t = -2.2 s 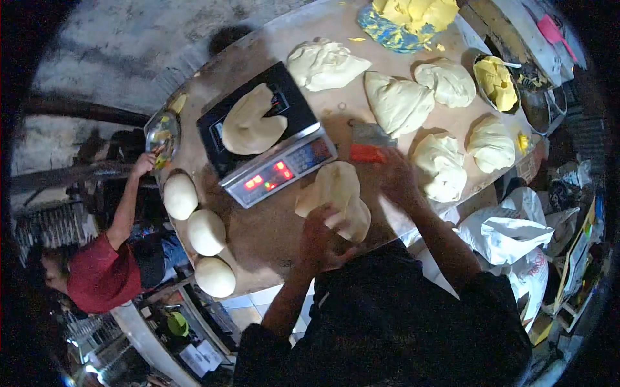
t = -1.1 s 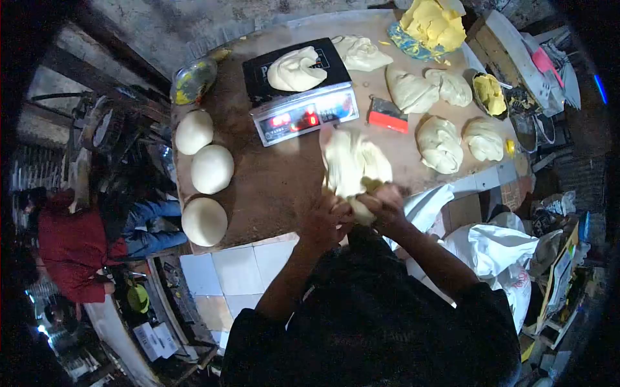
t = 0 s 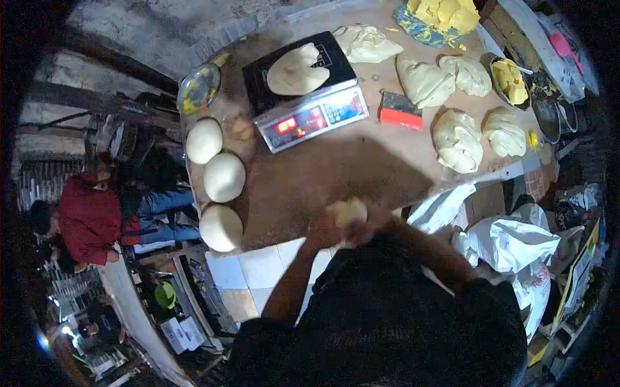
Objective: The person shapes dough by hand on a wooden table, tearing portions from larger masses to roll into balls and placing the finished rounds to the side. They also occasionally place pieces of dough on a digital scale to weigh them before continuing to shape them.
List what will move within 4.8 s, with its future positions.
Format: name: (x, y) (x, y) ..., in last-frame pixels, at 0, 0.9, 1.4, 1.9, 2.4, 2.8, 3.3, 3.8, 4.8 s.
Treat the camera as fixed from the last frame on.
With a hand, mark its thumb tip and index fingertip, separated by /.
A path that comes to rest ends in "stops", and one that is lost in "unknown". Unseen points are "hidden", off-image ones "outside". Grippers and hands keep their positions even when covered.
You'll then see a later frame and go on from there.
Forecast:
pale dough portion: (347, 215) (364, 158) (346, 227) (370, 209) (368, 155) (348, 228) (377, 211) (372, 173) (345, 217)
left hand: (350, 223)/(345, 210) (376, 155)/(365, 135) (358, 225)/(346, 214) (370, 248)/(366, 228) (389, 147)/(383, 114) (361, 229)/(349, 219) (383, 246)/(377, 225) (377, 174)/(360, 153) (340, 214)/(328, 200)
right hand: (345, 232)/(334, 215) (380, 178)/(390, 159) (357, 246)/(352, 225) (377, 240)/(374, 219) (374, 179)/(382, 168) (360, 250)/(351, 224) (386, 252)/(380, 230) (363, 156)/(360, 156) (343, 195)/(345, 180)

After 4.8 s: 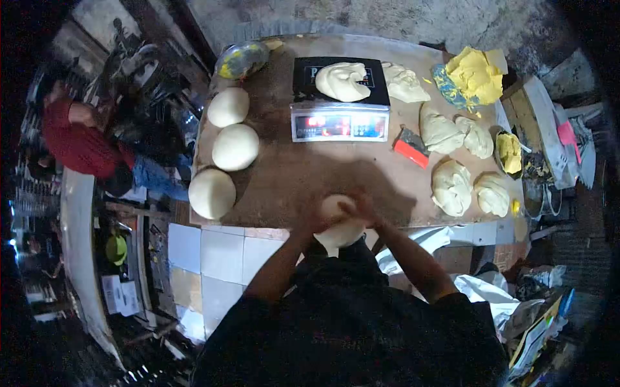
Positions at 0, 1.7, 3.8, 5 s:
pale dough portion: (339, 221) (268, 194) stops
pale dough portion: (403, 83) (403, 83) (372, 195) (375, 198)
left hand: (337, 216)/(330, 200) (283, 166)/(269, 157) (248, 218)/(245, 214) (378, 220)/(369, 201)
right hand: (345, 200)/(349, 188) (383, 156)/(377, 155) (409, 200)/(391, 189) (377, 217)/(377, 201)

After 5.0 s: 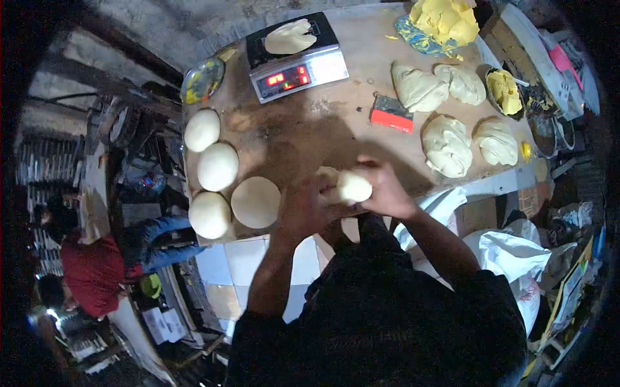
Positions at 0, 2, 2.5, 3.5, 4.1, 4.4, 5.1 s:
pale dough portion: (345, 187) (342, 172) (336, 152) (347, 160) (340, 155) (338, 150) (319, 204)
left hand: (348, 213)/(335, 194) (323, 169)/(314, 154) (347, 161)/(334, 149) (336, 167)/(327, 156) (330, 172)/(308, 147) (341, 167)/(330, 141) (324, 204)/(304, 185)
right hand: (352, 207)/(347, 190) (355, 152)/(347, 150) (338, 156)/(344, 145) (343, 144)/(345, 128) (326, 141)/(324, 138) (349, 141)/(353, 133) (316, 195)/(318, 183)

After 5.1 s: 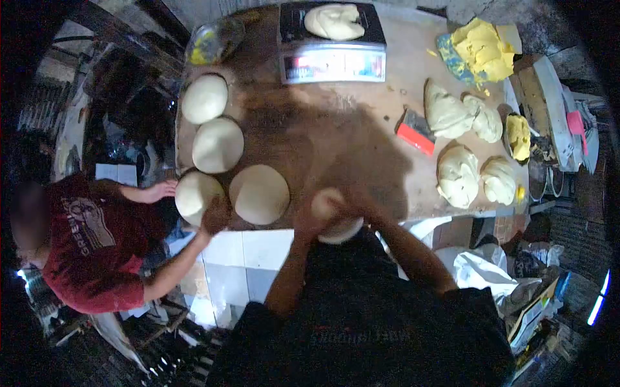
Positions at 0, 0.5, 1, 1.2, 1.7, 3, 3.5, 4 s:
pale dough portion: (336, 215) (335, 211) (357, 171) (358, 166) (363, 186) (201, 202) (202, 208) (202, 208)
pale dough portion: (458, 176) (458, 176) (458, 176) (458, 176) (458, 176) (458, 176) (461, 172) (475, 178)
left hand: (339, 214)/(319, 188) (339, 202)/(314, 187) (356, 178)/(332, 165) (358, 163)/(336, 143) (359, 204)/(334, 189) (203, 200)/(187, 194) (352, 155)/(337, 131) (337, 221)/(325, 198)
right hand: (329, 201)/(332, 186) (361, 194)/(356, 192) (377, 153)/(373, 148) (355, 142)/(348, 136) (375, 150)/(368, 151) (362, 186)/(367, 186) (470, 186)/(461, 187) (497, 184)/(490, 172)

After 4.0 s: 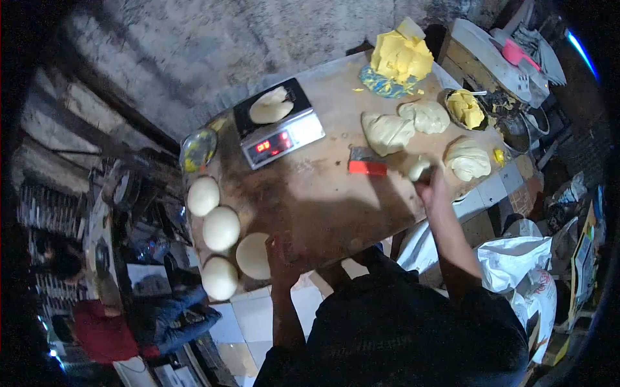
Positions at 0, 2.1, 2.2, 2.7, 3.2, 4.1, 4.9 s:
pale dough portion: (419, 168) (338, 227) (340, 237) (331, 196) (334, 253) (330, 195) (321, 215)
left hand: (304, 250)/(289, 235) (344, 264)/(344, 251) (336, 263)/(335, 253) (346, 186)/(331, 170) (337, 250)/(334, 242) (334, 179)/(323, 164) (337, 235)/(327, 224)
right hand: (433, 160)/(423, 155) (355, 258)/(350, 247) (358, 262)/(349, 248) (320, 202)/(338, 185) (338, 260)/(329, 246) (349, 201)/(360, 186) (331, 237)/(324, 222)

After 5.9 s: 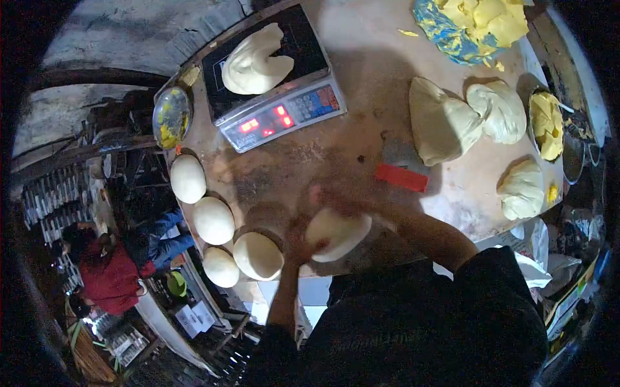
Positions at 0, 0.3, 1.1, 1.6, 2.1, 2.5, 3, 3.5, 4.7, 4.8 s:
pale dough portion: (338, 233) (330, 224) (322, 262) (315, 269) (237, 198) (253, 188) stops
pale dough portion: (443, 123) (443, 123) (443, 123) (443, 123) (443, 123) (443, 123) (443, 123) (442, 126) (410, 198) (405, 190)
red-handled dough scraper: (402, 167) (402, 167) (402, 167) (402, 167) (402, 167) (402, 167) (393, 178) (307, 151) (312, 156) (312, 156)
left hand: (326, 239)/(305, 214) (338, 233)/(328, 191) (324, 282)/(317, 255) (315, 278)/(290, 261) (240, 208)/(214, 207) (334, 194)/(310, 184) (401, 203)/(397, 181) (317, 174)/(306, 153) (419, 226)/(423, 197) (436, 193)/(443, 160)
right hand: (325, 197)/(322, 177) (348, 224)/(349, 212) (316, 249)/(314, 237) (335, 255)/(339, 251) (240, 183)/(241, 170) (391, 196)/(393, 168) (463, 160)/(467, 151) (450, 134)/(445, 142) (450, 207)/(456, 199) (410, 240)/(423, 223)

